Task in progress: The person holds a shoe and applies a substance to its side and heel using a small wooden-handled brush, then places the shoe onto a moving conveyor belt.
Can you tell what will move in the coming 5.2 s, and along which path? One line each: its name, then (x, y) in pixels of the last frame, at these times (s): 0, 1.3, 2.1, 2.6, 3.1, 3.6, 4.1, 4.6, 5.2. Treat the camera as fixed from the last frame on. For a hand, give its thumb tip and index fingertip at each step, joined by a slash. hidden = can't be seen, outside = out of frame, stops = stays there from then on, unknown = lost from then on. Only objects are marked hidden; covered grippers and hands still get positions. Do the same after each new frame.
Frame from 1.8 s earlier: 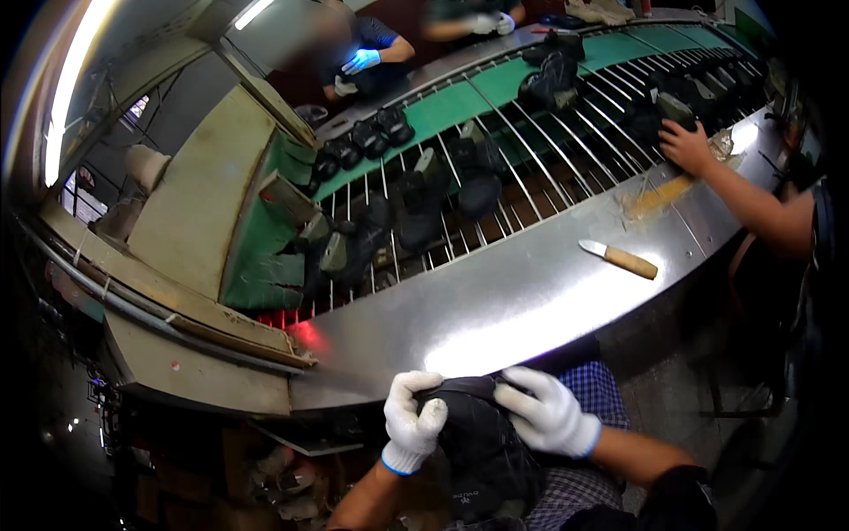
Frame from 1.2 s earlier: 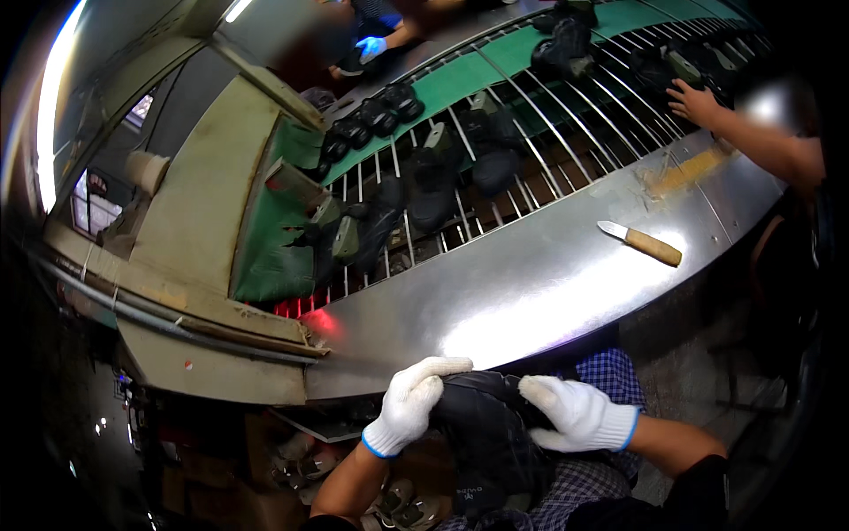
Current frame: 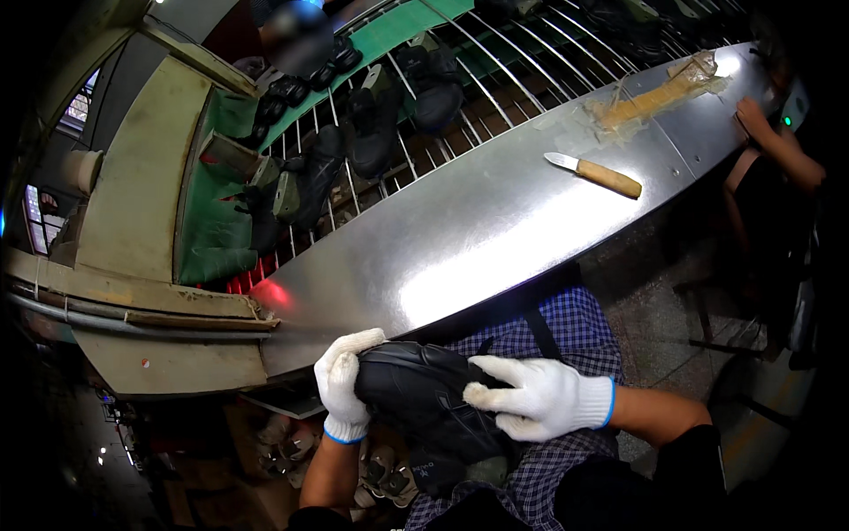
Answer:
black sneaker with sole on a green last: (431, 412) (516, 385) (530, 386) (532, 384) (502, 331) (486, 384) (500, 389) (507, 368) (507, 376)
left hand: (349, 356)/(376, 334) (499, 316)/(485, 285) (513, 373)/(499, 313) (508, 398)/(510, 340) (406, 293)/(448, 284) (491, 293)/(505, 312) (516, 349)/(510, 329) (523, 410)/(489, 382) (513, 422)/(475, 348)
right hand: (495, 419)/(463, 389) (526, 356)/(512, 282) (551, 367)/(525, 294) (544, 336)/(542, 259) (566, 387)/(564, 316) (509, 420)/(506, 371) (503, 416)/(517, 391) (524, 425)/(526, 365) (525, 427)/(530, 331)

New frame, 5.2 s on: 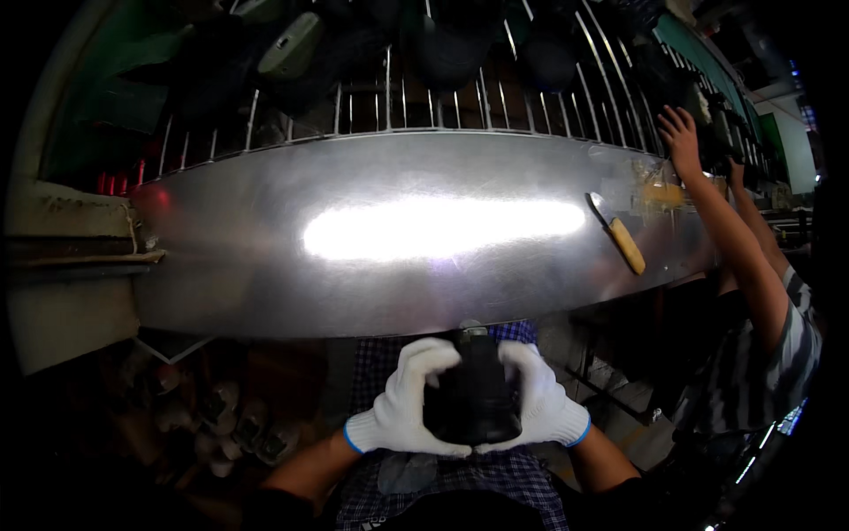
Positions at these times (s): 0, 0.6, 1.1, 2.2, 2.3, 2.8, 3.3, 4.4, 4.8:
black sneaker with sole on a green last: (472, 396) (550, 382) (630, 273) (416, 241) (420, 249) (437, 234) (436, 242) (411, 228) (403, 218)
wooden-handled knife-like tool: (618, 236) (618, 236) hidden (625, 223) (589, 194) (460, 265) (439, 344) (411, 300) (384, 283)
left hand: (472, 444)/(451, 363) (504, 468)/(499, 394) (622, 338)/(655, 272) (407, 324)/(347, 305) (409, 329)/(340, 305) (406, 309)/(380, 213) (403, 304)/(384, 220) (380, 304)/(288, 236) (375, 295)/(285, 231)
right hand: (476, 446)/(501, 351) (589, 345)/(579, 263) (677, 285)/(706, 242) (623, 192)/(618, 177) (582, 234)/(567, 219) (465, 289)/(445, 294) (453, 363)/(439, 347) (421, 333)/(396, 285) (416, 316)/(379, 274)

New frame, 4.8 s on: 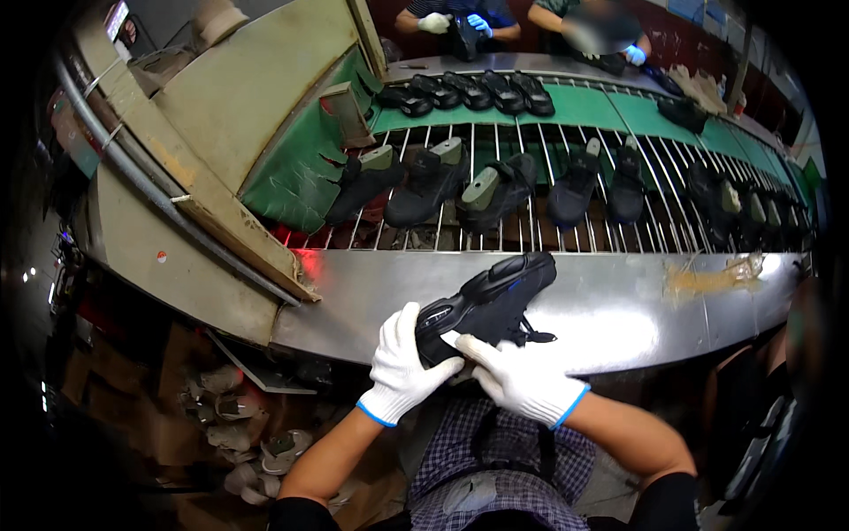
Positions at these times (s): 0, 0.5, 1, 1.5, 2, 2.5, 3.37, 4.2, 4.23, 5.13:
black sneaker with sole on a green last: (483, 308) (486, 306) (489, 303) (489, 302) (490, 302) (483, 308) (474, 321) (486, 307) (486, 305) (457, 422)
wooden-handled knife-like tool: (464, 349) (455, 346) (514, 330) (524, 293) (520, 306) (591, 307) (510, 341) (474, 331) (467, 334) (615, 292)
left hand: (456, 362)/(409, 302) (455, 360)/(411, 307) (480, 345)/(451, 280) (482, 337)/(453, 273) (494, 326)/(472, 263) (514, 307)/(501, 254) (460, 345)/(452, 281) (459, 338)/(462, 281) (457, 338)/(459, 282) (464, 342)/(469, 339)
right hand: (482, 369)/(463, 338) (471, 370)/(448, 334) (519, 352)/(503, 312) (524, 323)/(515, 281) (520, 335)/(503, 293) (558, 317)/(575, 295) (511, 360)/(521, 333) (476, 357)/(486, 348) (470, 359)/(483, 350) (488, 429)/(508, 412)

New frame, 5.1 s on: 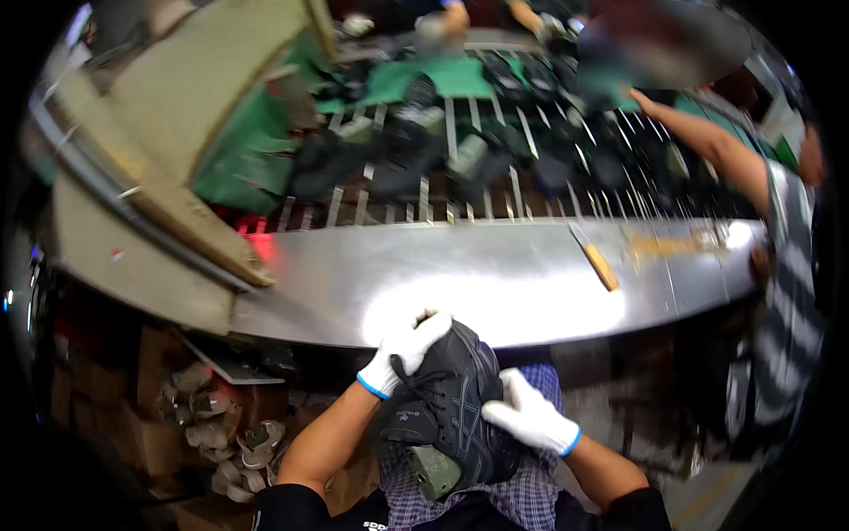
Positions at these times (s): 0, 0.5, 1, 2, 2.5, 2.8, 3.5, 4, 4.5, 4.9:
black sneaker with sole on a green last: (448, 405) (482, 397) (463, 401) (687, 204) (681, 210) stops
black shoe upper on a green last: (480, 162) (480, 162) (480, 162) (480, 162) (480, 162) (480, 162) (480, 162) (512, 152) (614, 198) (543, 408)
black rubber sole: (419, 100) (419, 100) (419, 100) (419, 100) (419, 100) (427, 96) (421, 224) (410, 269) (418, 268) (431, 277)
black rubber sole: (354, 80) (354, 80) (354, 80) (354, 80) (386, 88) (386, 100) (337, 144) (281, 277) stops
left hand: (445, 320)/(449, 316) (483, 311)/(490, 310) (463, 300)/(473, 289) (410, 363)/(431, 299) (397, 133)/(391, 112) (391, 132)/(380, 128) (342, 193)/(318, 159) (379, 350)/(344, 321) (380, 225)/(353, 211) (382, 198)/(402, 196)
right hand: (479, 409)/(496, 389) (501, 364)/(503, 376) (492, 446)/(499, 404) (661, 247)/(688, 223) (454, 139)/(452, 110) (428, 139)/(424, 129) (462, 308)/(449, 286) (470, 158)/(523, 160) (638, 245)/(600, 219) (555, 384)/(519, 380)

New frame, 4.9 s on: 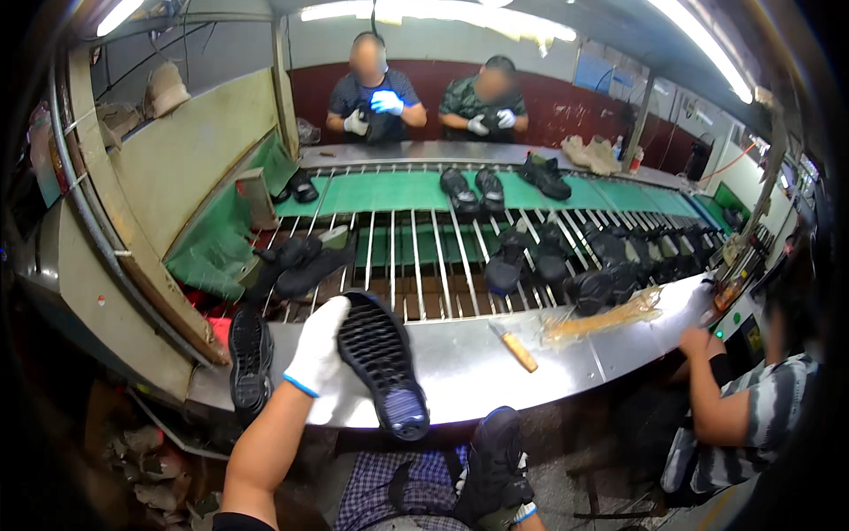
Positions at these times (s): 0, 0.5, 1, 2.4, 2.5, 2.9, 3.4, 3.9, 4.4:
black shoe upper on a green last: (494, 467) (470, 488) (449, 483) (376, 487) (375, 491) (369, 493) (371, 491) stops
black rubber sole: (382, 365) (438, 431) (432, 426) (384, 435) (375, 435) (364, 438) (381, 442) stops
left hand: (341, 301)/(357, 300) (442, 453)/(445, 412) (435, 477)/(433, 414) (334, 422)/(337, 412) (331, 429)/(331, 418) (322, 432)/(334, 420) (329, 433)/(351, 421) (326, 427)/(347, 420) (324, 423)/(338, 415)
right hand: (502, 448)/(469, 449) (483, 472)/(455, 474) (467, 473)/(442, 474) (410, 487)/(417, 457) (394, 468)/(398, 443) (387, 464)/(374, 427) (398, 475)/(391, 432) (400, 468)/(387, 430) (414, 492)/(388, 467)

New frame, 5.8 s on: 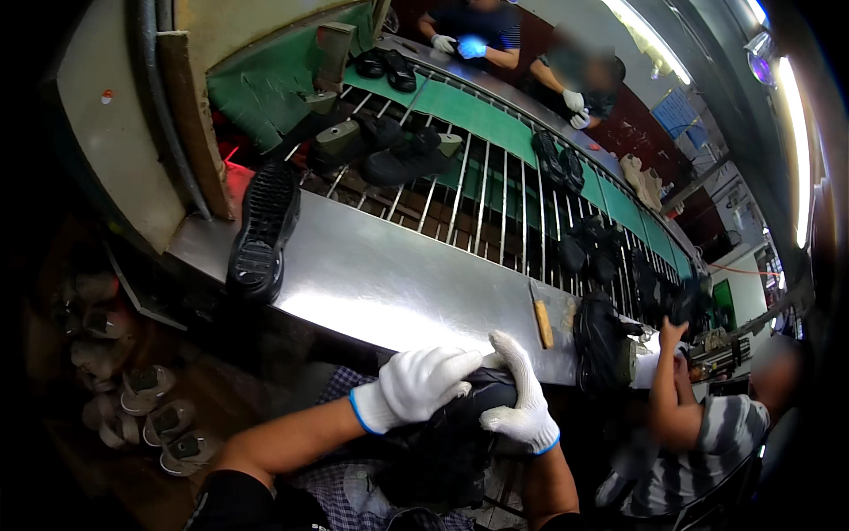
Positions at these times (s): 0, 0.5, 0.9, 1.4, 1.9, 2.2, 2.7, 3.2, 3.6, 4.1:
black shoe upper on a green last: (444, 445) (437, 447) (445, 450) (452, 452) (460, 452) (438, 406) (414, 430) (442, 424) (438, 407) (433, 411)
black rubber sole: (484, 382) (482, 386) (472, 396) (473, 402) (476, 413) (468, 381) (438, 418) (433, 451) (431, 461) (431, 445)
left hand: (464, 383)/(470, 356) (463, 386)/(465, 370) (436, 425)/(463, 374) (449, 419)/(475, 377) (388, 440)/(399, 392) (387, 306)/(421, 315) (461, 381)/(460, 392) (444, 421)/(459, 391) (427, 477)/(430, 436) (429, 464)/(417, 423)
right hand: (473, 433)/(495, 338) (470, 409)/(472, 362) (478, 432)/(484, 374) (486, 429)/(489, 381) (526, 421)/(574, 371) (517, 445)/(521, 401) (455, 424)/(492, 377) (417, 470)/(433, 467) (421, 493)/(439, 450) (425, 475)/(453, 426)

